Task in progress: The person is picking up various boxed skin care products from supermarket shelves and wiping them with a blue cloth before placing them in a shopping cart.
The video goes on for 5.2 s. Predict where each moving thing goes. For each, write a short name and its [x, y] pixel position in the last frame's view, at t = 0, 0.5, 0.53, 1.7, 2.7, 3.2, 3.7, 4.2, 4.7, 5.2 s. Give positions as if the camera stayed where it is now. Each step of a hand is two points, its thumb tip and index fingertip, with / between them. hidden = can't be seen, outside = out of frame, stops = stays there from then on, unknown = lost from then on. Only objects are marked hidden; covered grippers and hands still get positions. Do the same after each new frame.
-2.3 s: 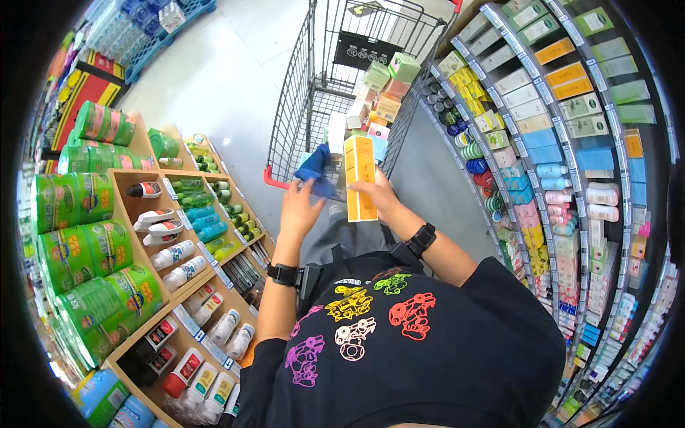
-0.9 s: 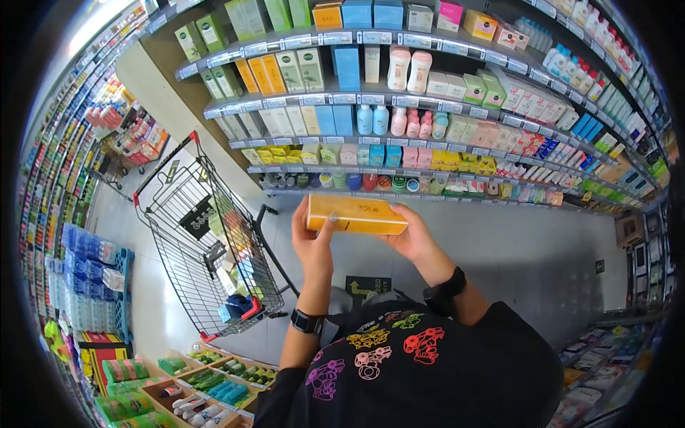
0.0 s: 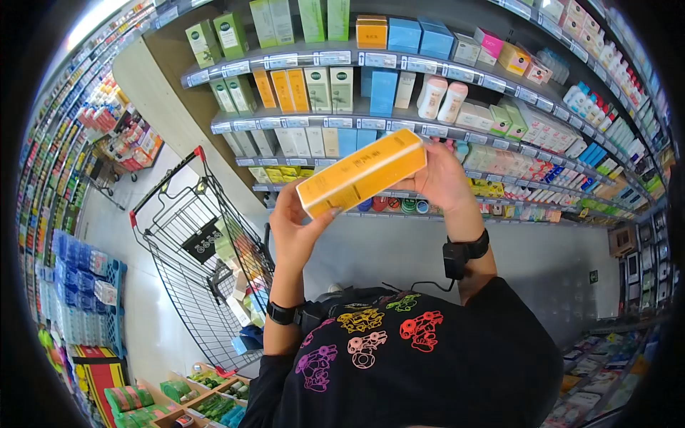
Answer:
tall orange skin care box: [362, 173] [328, 155] [327, 155] [284, 160] [287, 164] [286, 171] [274, 169] [262, 148] [258, 119] [253, 106]
left hand: [335, 210]/[310, 177] [283, 181]/[300, 168] [283, 182]/[300, 170] [265, 190]/[283, 179] [274, 169]/[300, 173] [269, 173]/[301, 174] [276, 186]/[283, 179] [272, 171]/[262, 155] [271, 120]/[260, 109] [265, 105]/[257, 95]
right hand: [423, 139]/[395, 136] [362, 108]/[352, 117] [359, 108]/[350, 117] [292, 123]/[296, 113] [276, 134]/[297, 131] [278, 137]/[289, 133] [265, 157]/[271, 131] [255, 154]/[259, 135] [267, 125]/[257, 103] [261, 108]/[257, 89]

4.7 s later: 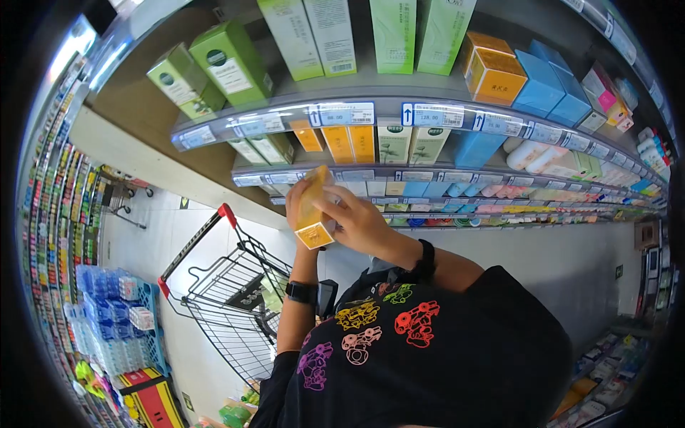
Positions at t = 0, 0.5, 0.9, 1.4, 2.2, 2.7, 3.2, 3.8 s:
tall orange skin care box: [315, 212] [298, 181] [294, 165] [298, 153] [299, 143] stops
left hand: [331, 201]/[310, 184] [314, 171]/[297, 152] [311, 165]/[293, 140] [311, 172]/[304, 146] [307, 171]/[304, 146] [309, 162]/[304, 138] [312, 163]/[305, 138] [315, 164]/[303, 137]
right hand: [334, 225]/[315, 200] [314, 188]/[303, 160] [305, 174]/[299, 147] [297, 162]/[302, 136] [297, 155]/[309, 131] [300, 159]/[311, 131] [301, 164]/[312, 125] [303, 165]/[312, 129]

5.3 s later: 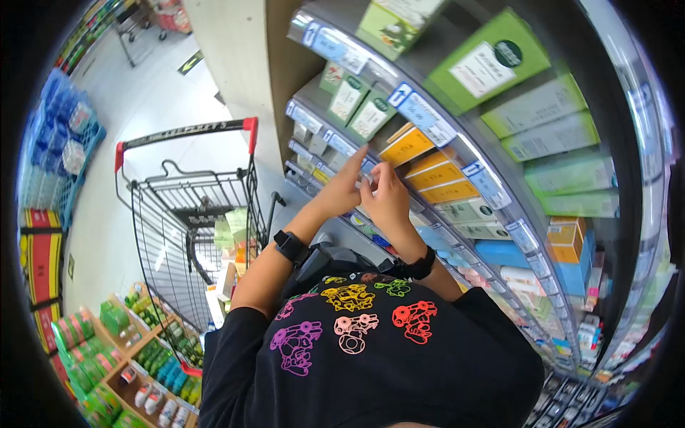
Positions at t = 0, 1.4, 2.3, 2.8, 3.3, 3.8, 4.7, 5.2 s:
dark blue cloth: hidden hidden [231, 341] [231, 341] [231, 341] [231, 341] [208, 340] [170, 320]
light blue cube-shaped box: hidden hidden [238, 321] [238, 321] [236, 320] [234, 320] [222, 320] [186, 329]
left hand: [365, 187]/[364, 147] [353, 148]/[355, 127] [206, 288]/[203, 285] [234, 330]/[235, 333] [243, 327]/[240, 329] [243, 323]/[242, 321] [201, 343]/[211, 349] [219, 334]/[181, 325]
right hand: [364, 180]/[374, 171] [381, 178]/[396, 171] [209, 263]/[213, 260] [243, 311]/[250, 305] [244, 322]/[244, 313] [242, 323]/[236, 301] [228, 317]/[216, 301] [212, 341]/[181, 303]

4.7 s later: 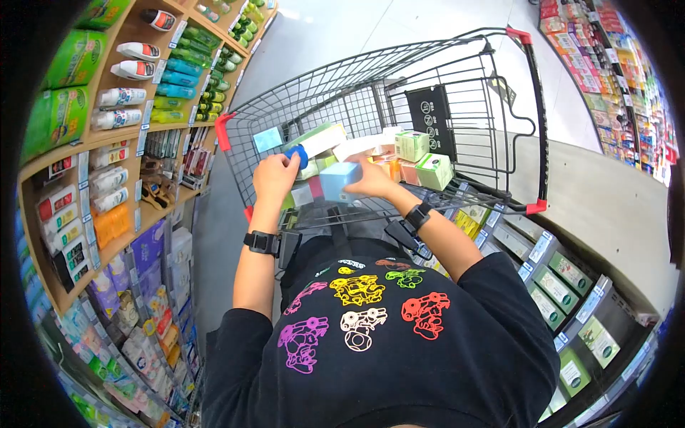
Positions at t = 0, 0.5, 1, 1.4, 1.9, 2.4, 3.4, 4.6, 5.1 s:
dark blue cloth: [295, 159] [404, 161] [473, 269] [413, 306] [402, 303] [362, 285] [373, 235] [333, 200] [332, 182]
light blue cube-shaped box: [339, 181] [453, 256] [456, 375] [435, 381] [357, 400] [295, 370] [269, 400] [296, 396] [297, 381]
left hand: [297, 159]/[288, 170] [432, 278]/[421, 212] [433, 389]/[466, 337] [396, 393]/[443, 348] [335, 412]/[369, 356] [302, 358]/[282, 356] [265, 389]/[268, 385] [279, 383]/[283, 353] [235, 389]/[254, 387]
right hand: [346, 189]/[353, 160] [429, 278]/[484, 246] [476, 375]/[527, 341] [464, 357]/[467, 330] [395, 416]/[409, 405] [318, 415]/[344, 412] [319, 381]/[340, 380] [285, 375]/[334, 409] [304, 382]/[330, 374]

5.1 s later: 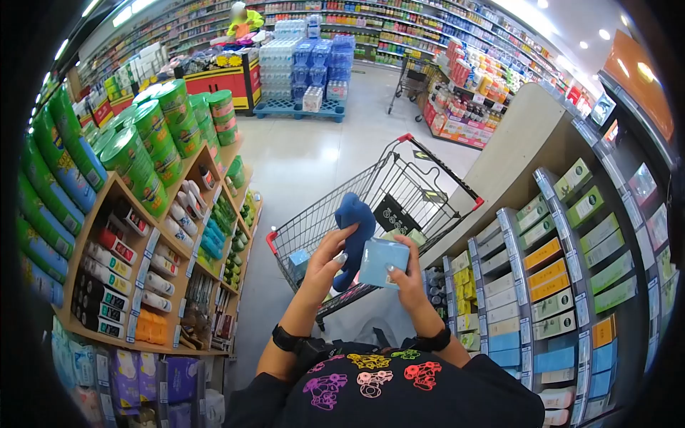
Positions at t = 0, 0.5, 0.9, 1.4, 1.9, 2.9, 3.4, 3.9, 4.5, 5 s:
dark blue cloth: [353, 230] [345, 243] [331, 249] [317, 269] stops
light blue cube-shaped box: [383, 263] [374, 252] [363, 247] [363, 254] [388, 240] [371, 267] [433, 323] outside hidden hidden
left hand: [341, 259]/[355, 228] [326, 260]/[341, 242] [327, 254]/[328, 237] [362, 266]/[344, 227] [355, 235]/[396, 234] [368, 287]/[358, 256] [414, 331]/[422, 314] outside unknown
right hand: [389, 268]/[397, 237] [380, 256]/[384, 233] [374, 246]/[367, 226] [375, 256]/[376, 216] [399, 266]/[417, 213] [394, 271]/[391, 255] [423, 350]/[456, 314] outside unknown

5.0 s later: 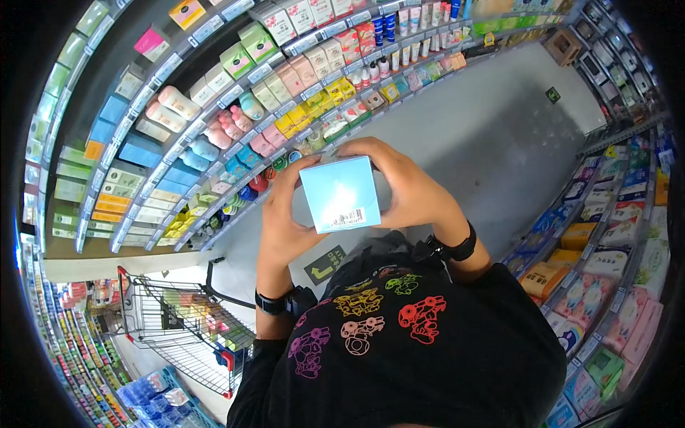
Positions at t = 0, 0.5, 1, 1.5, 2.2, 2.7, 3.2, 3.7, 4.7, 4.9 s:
light blue cube-shaped box: [340, 194] [387, 180] [414, 171] [391, 165] [371, 172] [399, 176] [398, 175] [354, 165] [323, 159] [307, 168]
left hand: [343, 217]/[314, 159] [381, 203]/[362, 141] [400, 191]/[391, 128] [379, 188]/[361, 125] [367, 200]/[339, 132] [389, 205]/[373, 133] [387, 205]/[373, 134] [354, 199]/[320, 131] [331, 190]/[288, 129] [319, 196]/[270, 139]
right hand: [360, 220]/[347, 154] [402, 211]/[402, 139] [423, 199]/[434, 130] [405, 192]/[414, 108] [545, 198]/[584, 123] [490, 312]/[511, 353] [344, 320]/[316, 345] [361, 333]/[354, 343] unknown

